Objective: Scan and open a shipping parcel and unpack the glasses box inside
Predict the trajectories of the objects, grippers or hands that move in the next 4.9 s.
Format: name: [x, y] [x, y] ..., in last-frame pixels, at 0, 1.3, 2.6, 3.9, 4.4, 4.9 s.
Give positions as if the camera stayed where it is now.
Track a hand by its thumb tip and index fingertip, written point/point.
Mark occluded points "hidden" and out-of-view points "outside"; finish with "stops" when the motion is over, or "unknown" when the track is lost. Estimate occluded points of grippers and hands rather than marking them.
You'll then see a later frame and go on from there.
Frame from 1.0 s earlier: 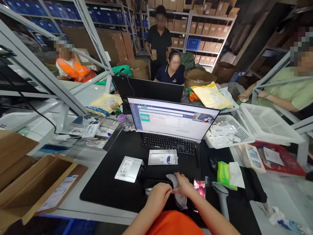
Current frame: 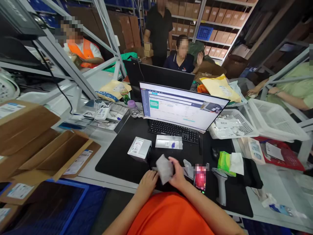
black glasses case with white logo: [157, 171] [163, 167] [160, 174] [157, 164] [164, 169] [173, 175]
left hand: [151, 182]/[158, 175] [154, 178]/[158, 167] [148, 176]/[149, 176] [156, 175]/[160, 163] unknown
right hand: [167, 173]/[167, 158] [161, 185]/[156, 171] [168, 181]/[162, 165] [160, 170]/[155, 166] unknown

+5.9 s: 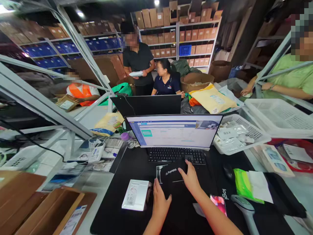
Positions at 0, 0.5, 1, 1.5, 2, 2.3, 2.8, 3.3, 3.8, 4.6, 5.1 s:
black glasses case with white logo: [174, 175] [173, 178] [176, 172] [183, 202] [180, 203] stops
silver inner box tray: [169, 174] [174, 177] [175, 173] [182, 204] stops
silver box sleeve with glasses picture: [137, 195] [137, 195] [137, 195] [137, 195] [137, 195] [132, 192] [115, 192] [112, 196] stops
black computer mouse: [228, 172] [228, 172] [227, 169] [225, 171] [225, 169] [224, 168] stops
left hand: [167, 194]/[157, 179] [169, 189]/[160, 177] [171, 185]/[175, 163] [173, 217]/[181, 186] [147, 193]/[133, 181] [135, 194]/[123, 183] [121, 190]/[105, 184] [158, 169]/[158, 163] [154, 164]/[149, 158] stops
right hand: [180, 167]/[183, 161] [192, 175]/[193, 169] [224, 167]/[229, 163] [222, 169]/[226, 166] [221, 168]/[224, 165] [221, 168]/[224, 164] [220, 168]/[223, 164] [220, 168]/[223, 164] [191, 161]/[189, 157] [163, 161]/[163, 155] [166, 158]/[165, 153]

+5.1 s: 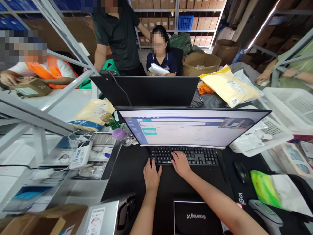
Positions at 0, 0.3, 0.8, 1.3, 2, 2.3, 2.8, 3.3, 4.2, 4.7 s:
right hand: [173, 159]/[171, 153] [184, 154]/[185, 147] [188, 155]/[188, 148] [180, 160]/[179, 152] [174, 162]/[173, 155] [174, 161]/[171, 156] [172, 159]/[171, 150] [178, 160]/[176, 154] [174, 161]/[171, 153] [240, 171]/[244, 164]

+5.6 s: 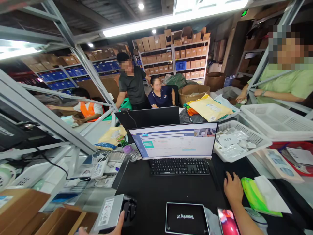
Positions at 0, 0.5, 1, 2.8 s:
silver box sleeve with glasses picture: [118, 204] [116, 209] [165, 213] [134, 228]
grey handheld barcode scanner: [258, 220] [258, 220] [260, 230] outside
right hand: [226, 178]/[227, 172] [231, 190]/[235, 178] outside outside/[187, 204]

